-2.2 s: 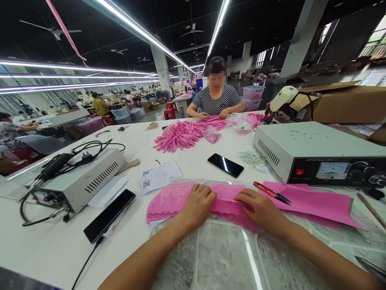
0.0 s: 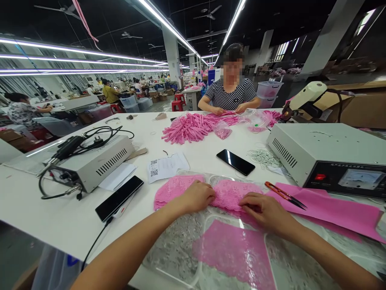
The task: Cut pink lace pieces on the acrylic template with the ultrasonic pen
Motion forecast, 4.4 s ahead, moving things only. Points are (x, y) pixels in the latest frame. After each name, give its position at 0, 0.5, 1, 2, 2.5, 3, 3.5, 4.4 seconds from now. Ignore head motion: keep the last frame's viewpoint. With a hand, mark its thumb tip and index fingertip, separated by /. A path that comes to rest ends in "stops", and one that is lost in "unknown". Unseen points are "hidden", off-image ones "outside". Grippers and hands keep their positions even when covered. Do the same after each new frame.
pink lace piece: (232, 194) (231, 195) (230, 194) (255, 184) (341, 275) (356, 287) (350, 285) (350, 285)
left hand: (213, 198)/(210, 204) (217, 201)/(212, 199) (217, 195)/(219, 194) (251, 195)/(245, 191) (286, 271)/(287, 264) (298, 261)/(300, 263) (287, 212)/(293, 202) (309, 212)/(302, 204)
right hand: (242, 205)/(239, 210) (242, 205)/(239, 211) (218, 196)/(220, 197) unknown

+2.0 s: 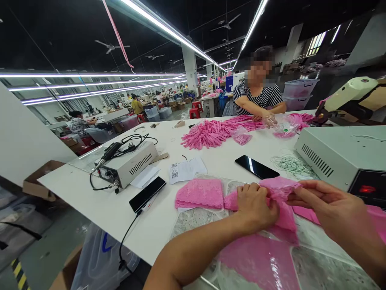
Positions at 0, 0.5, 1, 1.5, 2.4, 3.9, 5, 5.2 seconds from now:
pink lace piece: (279, 189) outside outside outside stops
plain pink mesh piece: hidden hidden hidden (361, 217) (358, 223) (369, 222) outside outside
left hand: (274, 201)/(268, 197) (318, 288)/(320, 281) (334, 280)/(337, 284) (323, 226)/(331, 216) (355, 229)/(345, 219) (362, 217)/(353, 208) outside/(380, 223) outside/(385, 254)

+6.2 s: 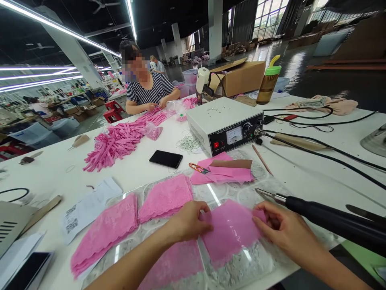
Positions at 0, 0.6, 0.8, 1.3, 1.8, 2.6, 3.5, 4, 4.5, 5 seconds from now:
plain pink mesh piece: hidden (219, 176) (216, 175) (214, 186) (180, 253) (155, 275) (159, 266) stops
left hand: (208, 229)/(208, 223) (211, 184)/(217, 178) (218, 184)/(220, 174) (213, 178)/(205, 177) (173, 263)/(165, 256) (148, 263)/(146, 265) (163, 234)/(175, 222) (177, 240)/(178, 242) (174, 238)/(182, 231) (177, 238)/(175, 240)
right hand: (253, 217)/(257, 222) (226, 182)/(221, 181) (223, 174)/(220, 178) (215, 182)/(217, 185) (192, 234)/(203, 233) (160, 250)/(179, 249) (179, 245)/(171, 260) (183, 237)/(173, 234) (175, 252)/(185, 257) (179, 247)/(184, 244)

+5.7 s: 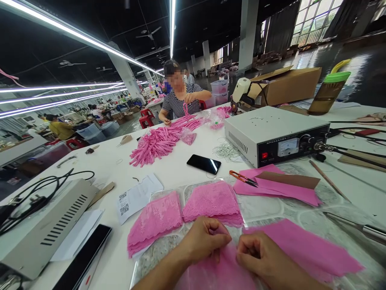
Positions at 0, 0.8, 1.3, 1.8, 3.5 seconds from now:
plain pink mesh piece: (220, 270) (223, 276) (217, 268) (198, 248) (198, 248)
left hand: (232, 239)/(227, 243) (210, 255)/(202, 261) (201, 233)/(204, 241) (272, 280)/(281, 269) (334, 270)/(344, 253)
right hand: (237, 257)/(247, 264) (237, 274)/(250, 287) (260, 265)/(270, 282) (373, 265)/(351, 251) (383, 288)/(358, 258)

